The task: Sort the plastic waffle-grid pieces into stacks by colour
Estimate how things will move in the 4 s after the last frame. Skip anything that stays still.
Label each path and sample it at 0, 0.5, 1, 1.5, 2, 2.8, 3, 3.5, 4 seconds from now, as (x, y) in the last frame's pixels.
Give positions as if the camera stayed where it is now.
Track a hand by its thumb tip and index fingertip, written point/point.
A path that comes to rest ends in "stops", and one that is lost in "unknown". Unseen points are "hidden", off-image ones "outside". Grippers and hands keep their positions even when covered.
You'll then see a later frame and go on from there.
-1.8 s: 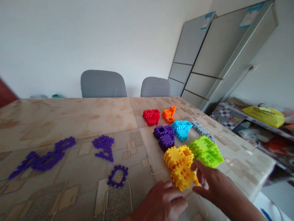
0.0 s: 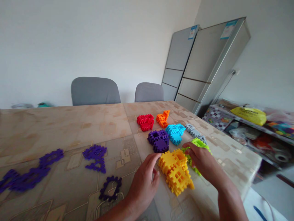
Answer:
purple open square frame piece: (111, 188) (111, 188) (111, 188) (111, 188) (111, 188) (102, 201) (104, 207) (99, 213) (99, 213)
purple triangle piece: (6, 180) (6, 180) (6, 180) (6, 180) (6, 180) (6, 180) (6, 180) (6, 184) (8, 192)
purple square waffle piece: (30, 178) (30, 178) (30, 178) (28, 178) (31, 194) (44, 207) (46, 214) outside outside
purple square waffle piece: (96, 153) (96, 153) (96, 153) (96, 153) (96, 153) (96, 153) (96, 153) (95, 155) (104, 160)
left hand: (152, 174)/(161, 156) (149, 178)/(160, 159) outside (31, 179)/(45, 161) (18, 182)/(39, 169) (52, 211)/(66, 180) (59, 217)/(66, 191) (8, 182)/(21, 158) (21, 192)/(39, 169)
right hand: (188, 149)/(182, 149) (191, 149)/(185, 148) (150, 188)/(140, 184) (101, 210)/(91, 180) (90, 195)/(82, 185) (106, 215)/(99, 197) (108, 217)/(101, 198) (96, 165)/(93, 147) (105, 167)/(100, 150)

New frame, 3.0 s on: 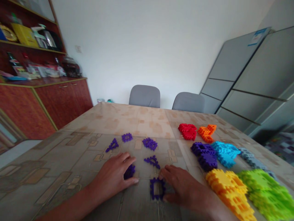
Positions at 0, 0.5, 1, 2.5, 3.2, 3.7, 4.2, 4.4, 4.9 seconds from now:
purple square waffle piece: (129, 171) (125, 180) (125, 180) (125, 180) (125, 180) (125, 180) (124, 181) (123, 181) (131, 160)
purple square waffle piece: (151, 145) (151, 145) (157, 152) (134, 161) (132, 165) (132, 165) hidden hidden hidden
purple square waffle piece: (148, 142) (148, 142) (148, 142) (149, 150) (145, 149) (133, 161) (134, 162) (134, 162) hidden
left hand: (134, 178)/(136, 163) (115, 144)/(117, 132) (119, 151)/(124, 142) (131, 167)/(136, 154) (118, 145)/(124, 136) (116, 146)/(122, 139) (115, 196)/(129, 171) (115, 193)/(130, 171) (129, 167)/(134, 151)
right hand: (166, 198)/(158, 180) (152, 153)/(150, 138) (158, 158)/(154, 143) (151, 148)/(148, 145) (147, 157)/(140, 143) (137, 172)/(128, 155) (151, 157)/(144, 151) (150, 159)/(146, 155) (153, 157)/(147, 151)

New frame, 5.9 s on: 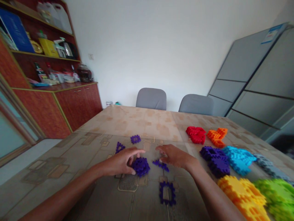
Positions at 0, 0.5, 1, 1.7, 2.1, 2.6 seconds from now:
purple square waffle piece: (136, 139) (136, 139) (136, 139) (136, 138) (142, 166) (142, 167)
left hand: (134, 172)/(144, 152) (140, 180)/(145, 152) (140, 179)/(147, 157) (137, 143)/(142, 132) (138, 175)/(148, 153) (138, 176)/(145, 153)
right hand: (163, 161)/(157, 157) (162, 159)/(156, 153) (162, 157)/(156, 154) (161, 155)/(155, 150) stops

